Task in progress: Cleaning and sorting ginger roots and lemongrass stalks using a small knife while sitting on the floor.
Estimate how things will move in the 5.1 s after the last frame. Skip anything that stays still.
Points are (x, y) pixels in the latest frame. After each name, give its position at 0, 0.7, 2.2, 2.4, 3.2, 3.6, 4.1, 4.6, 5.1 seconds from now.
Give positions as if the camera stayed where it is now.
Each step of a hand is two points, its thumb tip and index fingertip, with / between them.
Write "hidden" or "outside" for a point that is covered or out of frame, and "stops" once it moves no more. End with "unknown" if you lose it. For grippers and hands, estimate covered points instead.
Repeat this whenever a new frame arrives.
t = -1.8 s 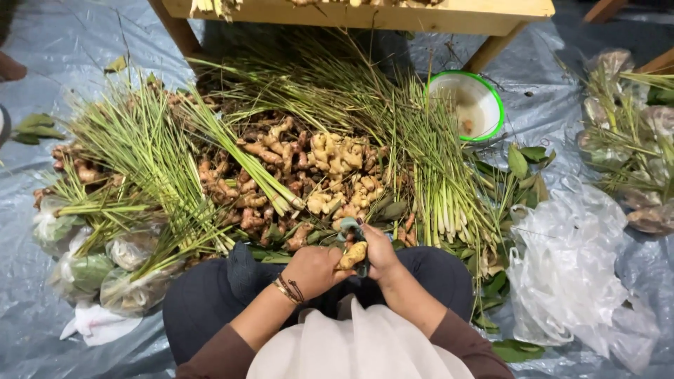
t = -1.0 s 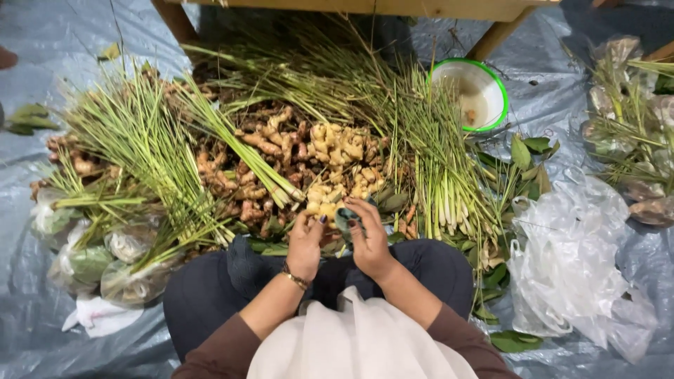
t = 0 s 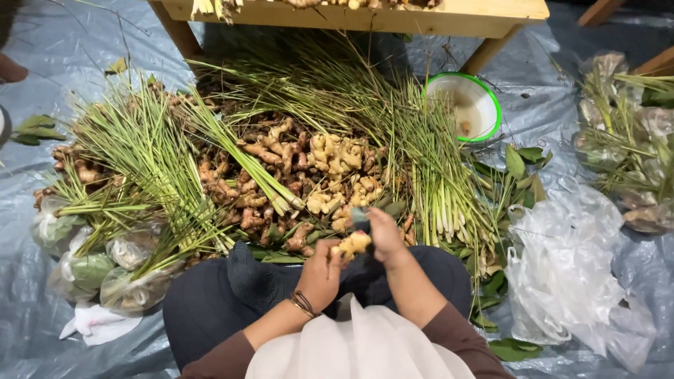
blue-green cleaning cloth: (360, 218) (338, 229) (346, 239) (360, 224) (350, 229) (342, 245) (360, 228) (339, 239) (346, 232)
knobbly yellow ginger root: (351, 246) (341, 251) (345, 260) (339, 245) (348, 256) (333, 259) (343, 252) (338, 262) (335, 251)
left hand: (337, 256)/(337, 245) (338, 262)/(337, 250) (349, 275)/(337, 261) (339, 258)/(338, 249) (344, 273)/(341, 252) (342, 260)/(333, 255) (343, 265)/(336, 245) (345, 269)/(340, 253) (329, 258)/(330, 215)
right hand: (369, 214)/(356, 208) (348, 222)/(343, 225) (349, 227)/(349, 246) (371, 211)/(364, 217) (353, 217)/(348, 228) (332, 243)/(332, 241) (362, 211)/(355, 219) (343, 230)/(340, 243) (332, 239)/(332, 229)

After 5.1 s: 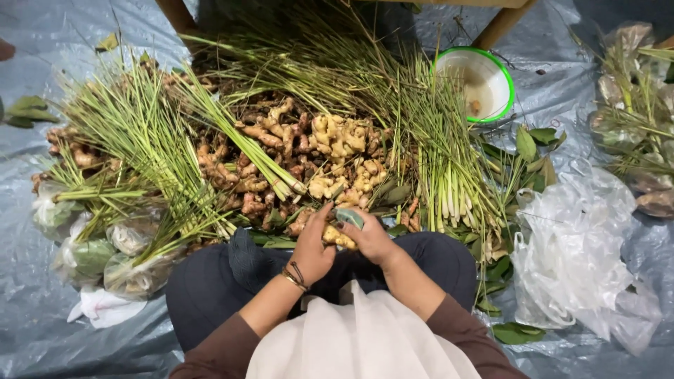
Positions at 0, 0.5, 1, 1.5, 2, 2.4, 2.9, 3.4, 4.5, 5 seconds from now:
blue-green cleaning cloth: (349, 218) (353, 214) (349, 228) (347, 215) (353, 218) (352, 222) (375, 208) (329, 225) (337, 224) (343, 219)
knobbly yellow ginger root: (337, 237) (335, 223) (339, 250) (340, 244) (347, 244) (335, 242) (336, 227) (330, 252) (327, 237) (343, 242)
left hand: (331, 244)/(332, 200) (338, 233)/(337, 224) (342, 254)/(342, 245) (335, 240)/(342, 239) (343, 249)/(338, 257) (335, 235)/(338, 237) (335, 240)/(329, 229) (331, 262)/(329, 255) (334, 236)/(334, 227) (350, 254)/(341, 244)
right hand: (334, 225)/(334, 215) (345, 215)/(346, 208) (331, 225)/(333, 227) (341, 222)/(335, 204) (356, 207)/(349, 219) (340, 222)/(341, 215) (384, 191)/(374, 187) (329, 225)/(333, 237) (327, 230)/(325, 210) (346, 216)/(344, 224)

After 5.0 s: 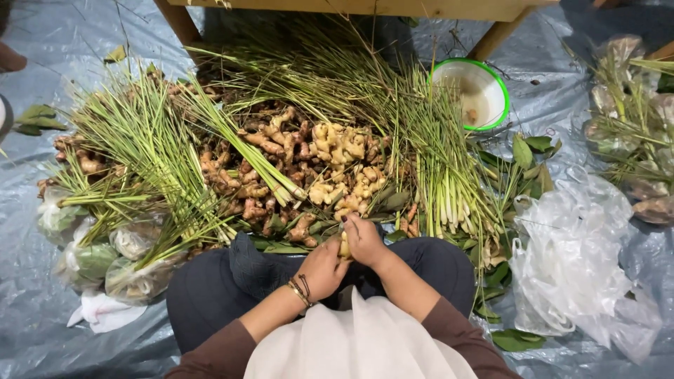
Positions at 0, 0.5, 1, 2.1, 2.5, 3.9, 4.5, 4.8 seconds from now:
blue-green cleaning cloth: (343, 224) (352, 218) (364, 209) (342, 224) (344, 223) (353, 148) (368, 163) (354, 189)
knobbly yellow ginger root: (343, 246) (336, 257) (341, 236) (323, 219) (328, 215) (338, 142) (348, 144) (348, 144)
left hand: (350, 259)/(341, 248) (346, 263)/(345, 253) (344, 251)/(340, 236) (322, 225)/(322, 221) (319, 220)/(316, 209) (320, 241)/(323, 242) stops
right hand: (346, 221)/(344, 229) (331, 233)/(344, 242) (366, 208)/(362, 187) (330, 233)/(331, 226) (328, 227)/(332, 227) (339, 149)/(358, 146) (362, 168)/(370, 164) (354, 198)/(360, 187)

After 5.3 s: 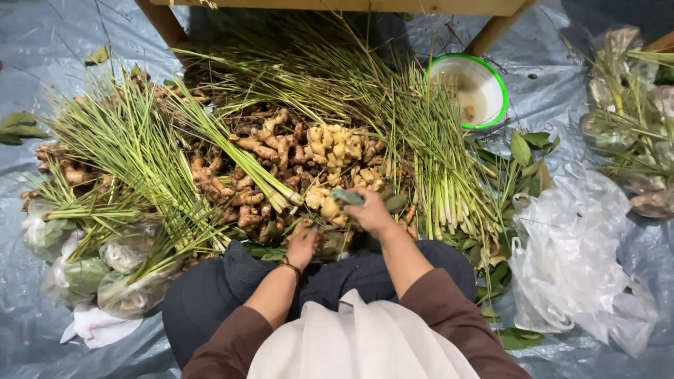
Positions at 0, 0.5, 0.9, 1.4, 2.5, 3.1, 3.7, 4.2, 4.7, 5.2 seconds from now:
blue-green cleaning cloth: (349, 197) (361, 193) (322, 212) (361, 188) (409, 177) (414, 167) (325, 216) (346, 212) (314, 229) (336, 200)
knobbly yellow ginger root: (339, 211) (321, 223) (327, 237) (335, 228) (295, 214) (303, 235) (318, 241) (330, 227) (336, 236) (342, 246)
left hand: (317, 231)/(318, 235) (310, 214)/(315, 213) (323, 225)/(329, 224) (327, 222)/(328, 211) (283, 211)/(288, 201) (297, 227)/(298, 226) (320, 234)/(319, 229) (315, 221)/(325, 208) (326, 231)/(336, 227) (333, 232)/(342, 233)
right hand: (342, 213)/(343, 194) (352, 201)/(363, 182) (334, 213)/(324, 205) (375, 185)/(367, 194) (406, 176)/(405, 180) (411, 161)/(412, 171) (328, 221)/(323, 213) (350, 209)/(346, 199) (318, 237)/(309, 230) (340, 191)/(340, 193)

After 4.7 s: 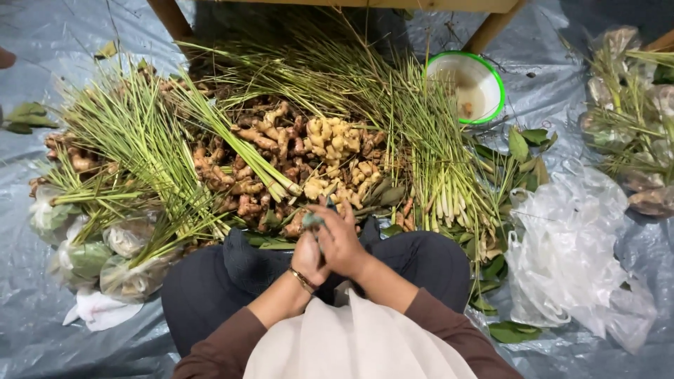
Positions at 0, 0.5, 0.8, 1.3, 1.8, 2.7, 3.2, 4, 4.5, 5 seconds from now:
blue-green cleaning cloth: (314, 219) (335, 193) (338, 199) (333, 203) (324, 211) (329, 216) (355, 215) (332, 211) (344, 213) (348, 223)
left hand: (326, 223)/(335, 219) (333, 224)/(341, 224) (312, 208)/(330, 207) (332, 233)/(340, 248) (316, 214)/(329, 219) (307, 210)/(332, 218) (340, 232)/(330, 237) (341, 230)/(337, 235) (328, 229)/(320, 209) (335, 229)/(327, 213)
right hand: (317, 226)/(309, 220) (339, 183)/(339, 186) (346, 195)/(337, 185) (327, 207)/(331, 209) (329, 220)/(327, 207) (319, 237)/(325, 204) (347, 210)/(349, 222) (342, 205)/(329, 200) (348, 206)/(339, 200) (351, 207)/(344, 209)

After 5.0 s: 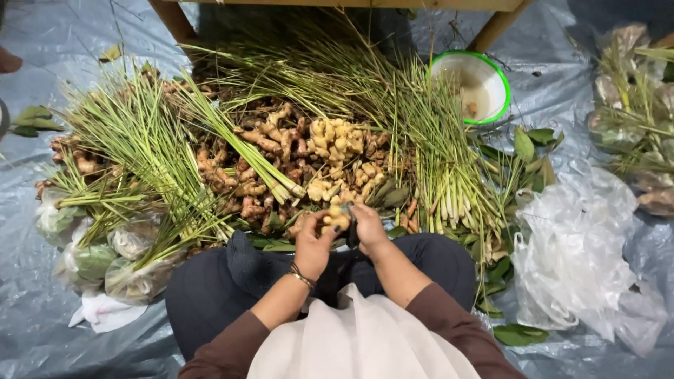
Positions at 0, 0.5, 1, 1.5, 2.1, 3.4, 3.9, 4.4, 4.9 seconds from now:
blue-green cleaning cloth: (351, 221) (332, 225) (333, 219) (339, 216) (326, 216) (365, 170) (373, 159) (370, 141) (354, 129)
knobbly yellow ginger root: (337, 216) (329, 244) (322, 233) (336, 235) (315, 224) (347, 172) (364, 149) (352, 146) (340, 133)
left hand: (337, 227)/(329, 211) (318, 230)/(319, 240) (321, 225)/(321, 234) (333, 237)/(325, 238) (311, 225)/(311, 233) (324, 253)/(325, 252) stops
right hand: (354, 205)/(347, 207) (332, 219)/(334, 236) (328, 227)/(330, 218) (344, 208)/(337, 223) (318, 221)/(327, 205) (359, 164)/(359, 164) (377, 150)/(389, 148) (362, 144)/(373, 140) (336, 138)/(357, 124)

